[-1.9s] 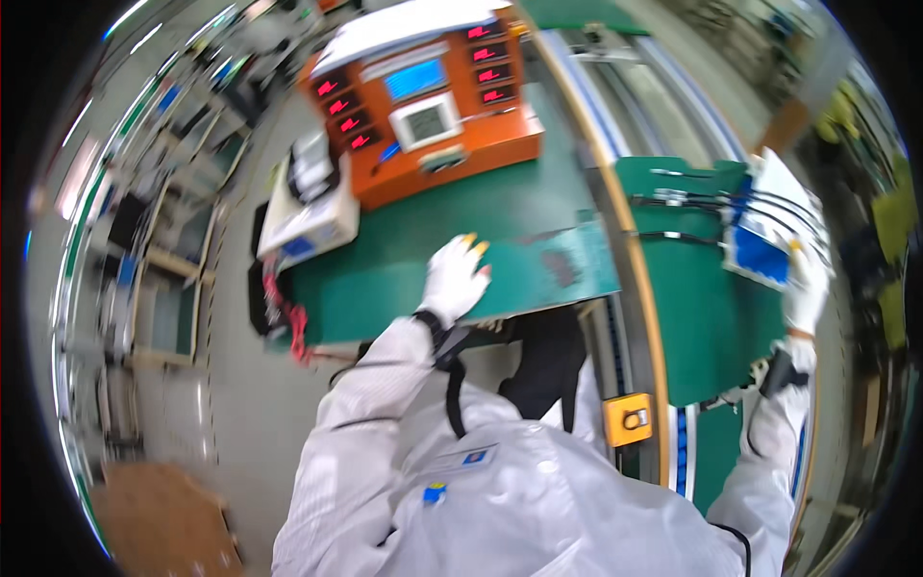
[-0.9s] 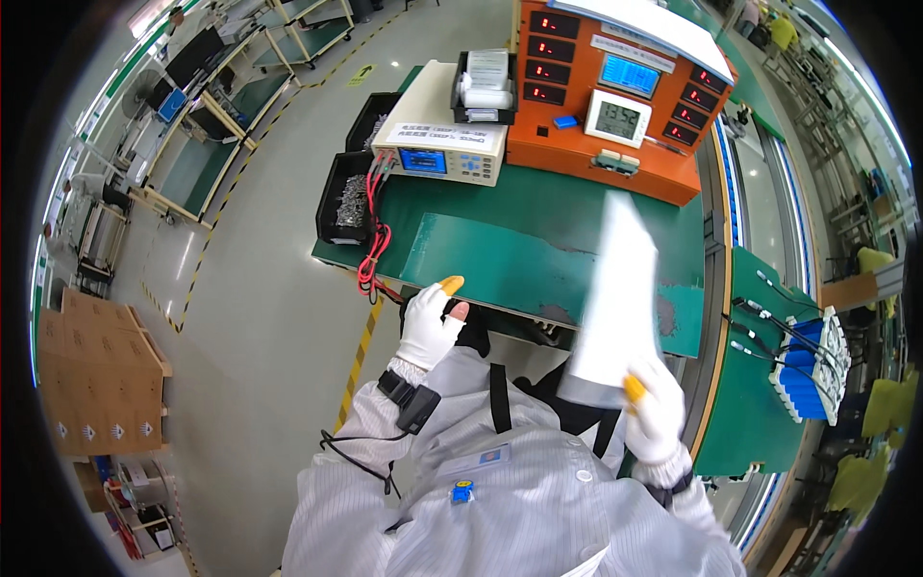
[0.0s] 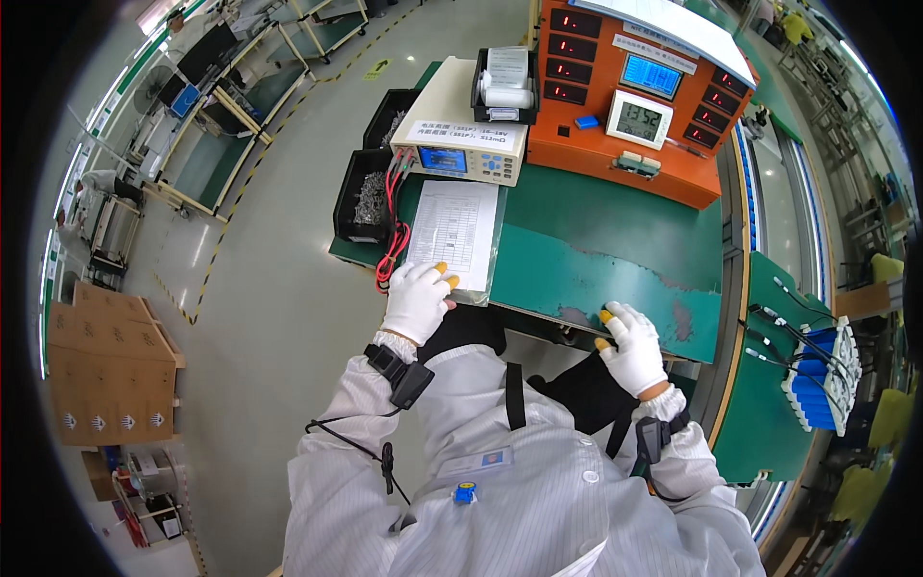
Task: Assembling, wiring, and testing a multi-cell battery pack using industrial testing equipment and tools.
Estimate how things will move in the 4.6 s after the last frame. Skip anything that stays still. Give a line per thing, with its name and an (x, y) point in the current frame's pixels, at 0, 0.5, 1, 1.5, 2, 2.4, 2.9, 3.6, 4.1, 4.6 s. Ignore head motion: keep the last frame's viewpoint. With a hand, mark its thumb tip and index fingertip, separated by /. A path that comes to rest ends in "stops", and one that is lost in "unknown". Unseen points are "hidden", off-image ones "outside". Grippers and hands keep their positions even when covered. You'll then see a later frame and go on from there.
blue and white battery pack with black cables: (824, 375) (824, 375) (822, 374) (812, 375) (821, 375) (820, 374) (817, 386) (773, 433) (763, 426) (685, 325)
left hand: (449, 305)/(450, 284) (617, 274)/(638, 238) (800, 165)/(816, 165) (774, 356)/(798, 325) (808, 382)/(820, 312) (801, 369)/(808, 352) (823, 349)/(814, 338) (793, 411)/(779, 399) (759, 408)/(758, 382) (645, 348)/(636, 306)
right hand: (605, 342)/(607, 316) (770, 352)/(786, 331) (854, 363)/(859, 356) (839, 313)/(837, 320) (849, 329)/(845, 320) (844, 337)/(844, 341) (842, 358)/(842, 376) (817, 429)/(801, 427) (803, 432)/(794, 443) (756, 306)/(754, 317)

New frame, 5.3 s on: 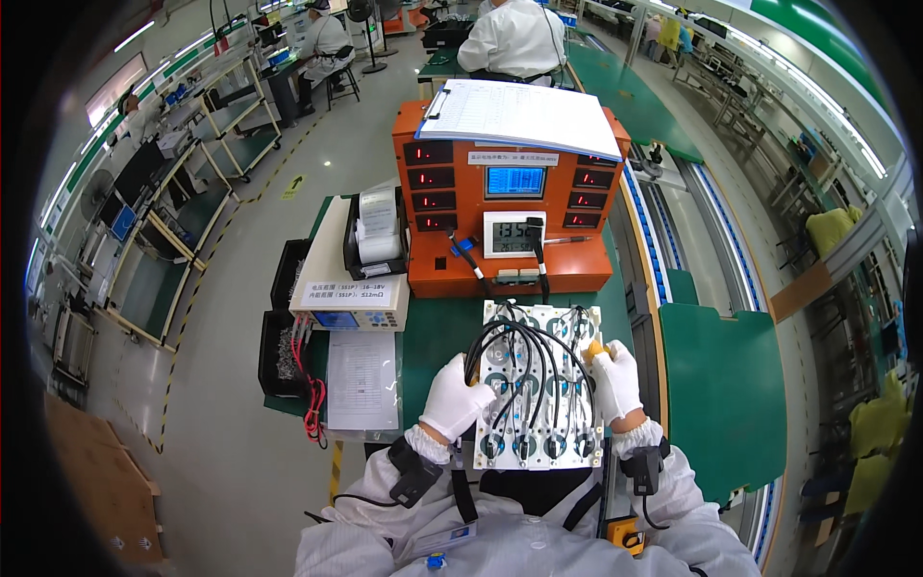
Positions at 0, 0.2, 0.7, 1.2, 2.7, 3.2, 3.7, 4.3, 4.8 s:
left hand: (488, 384)/(487, 369) (479, 378)/(483, 369) (528, 498)/(527, 481) (458, 447)/(455, 437) (417, 389)/(413, 388) (439, 392)/(436, 382) (447, 393)/(445, 383) (445, 259)/(424, 261) (457, 260)/(457, 258)
right hand: (595, 355)/(594, 359) (592, 349)/(591, 355) (593, 416)/(587, 414) (582, 473)/(586, 460) (600, 427)/(604, 421) (599, 418)/(609, 411) (601, 411)/(616, 405) (585, 270)/(585, 269) (536, 260)/(531, 255)

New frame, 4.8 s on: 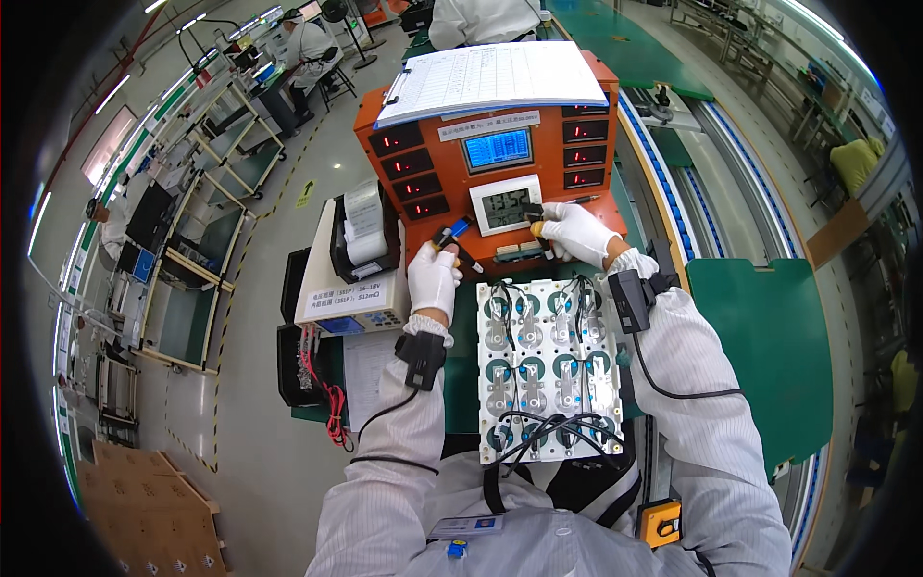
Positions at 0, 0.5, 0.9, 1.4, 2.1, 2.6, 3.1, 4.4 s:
left hand: (452, 243)/(453, 240) (522, 250)/(523, 237) (546, 242)/(535, 237) (524, 227)/(529, 233) (508, 236)/(511, 232) stops
right hand: (535, 229)/(532, 224) (543, 242)/(539, 226) (608, 208)/(604, 203) (545, 237)/(545, 230) (542, 238)/(534, 234) (542, 238)/(538, 234) stops

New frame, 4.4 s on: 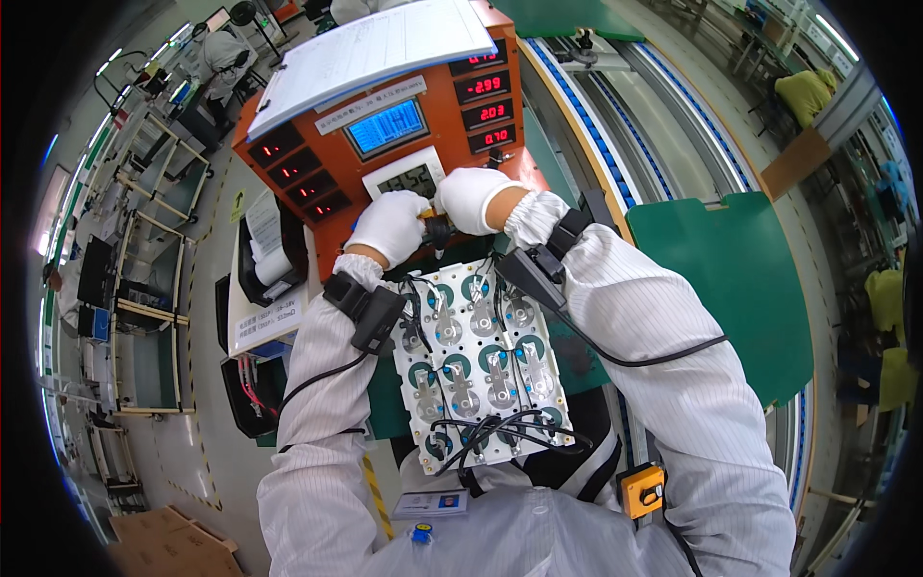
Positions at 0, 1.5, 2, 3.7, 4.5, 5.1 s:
left hand: (417, 223)/(423, 215) (393, 232)/(396, 226) (392, 226)/(403, 212) (404, 341)/(398, 327) (378, 329)/(375, 315) (629, 440)/(598, 365)
right hand: (461, 218)/(454, 215) (418, 222)/(399, 211) (429, 213)/(423, 208) (568, 293)/(577, 269) (572, 271)/(580, 256) (514, 217)/(518, 203)

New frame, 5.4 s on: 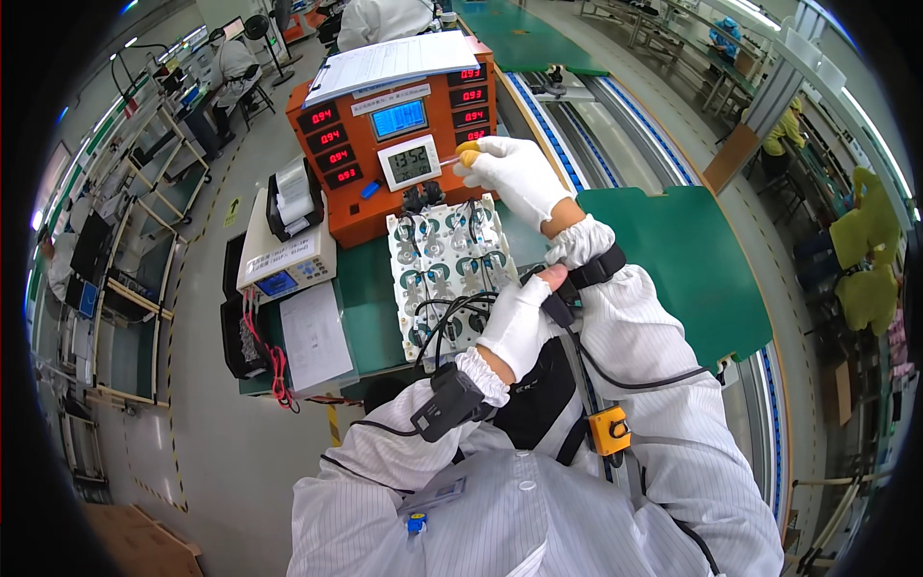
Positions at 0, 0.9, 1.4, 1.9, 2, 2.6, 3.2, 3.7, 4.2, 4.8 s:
left hand: (555, 269)/(568, 264) (487, 212)/(503, 204) (486, 217)/(481, 201) (430, 210)/(424, 193) (394, 221)/(387, 211) (390, 307)/(373, 279) (396, 293)/(377, 275) (395, 289)/(377, 275) (392, 292)/(376, 272) (385, 292)/(373, 275)
right hand: (467, 163)/(461, 156) (485, 215)/(480, 188) (431, 363)/(395, 340) (445, 310)/(400, 251) (490, 240)/(481, 190) (528, 267)/(534, 241) (527, 256)/(534, 234) (536, 252)/(542, 233) stops

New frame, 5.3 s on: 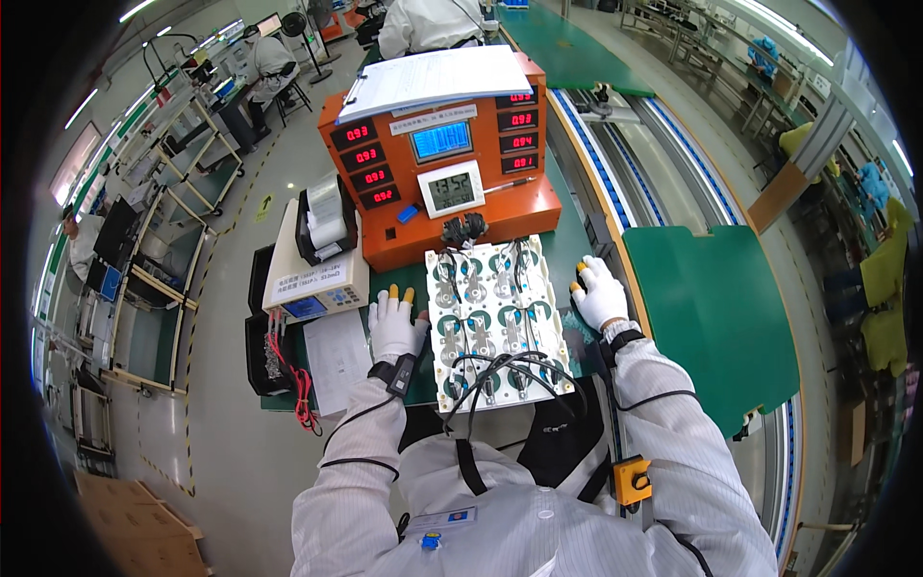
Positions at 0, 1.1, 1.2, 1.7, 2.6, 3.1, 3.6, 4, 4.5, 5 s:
left hand: (421, 317)/(407, 297) (420, 319)/(408, 300) (424, 317)/(407, 299) (420, 317)/(407, 298) (426, 314)/(409, 295) (423, 316)/(407, 294) (421, 316)/(407, 293) (416, 310)/(403, 292) (459, 432)/(462, 419) (482, 435)/(491, 425)
right hand: (576, 288)/(583, 269) (577, 288)/(584, 269) (577, 288)/(584, 269) (577, 286)/(583, 266) (580, 285)/(585, 266) (579, 285)/(585, 267) (579, 285)/(584, 266) (578, 285)/(583, 272) (571, 427)/(563, 419) (526, 446)/(514, 436)

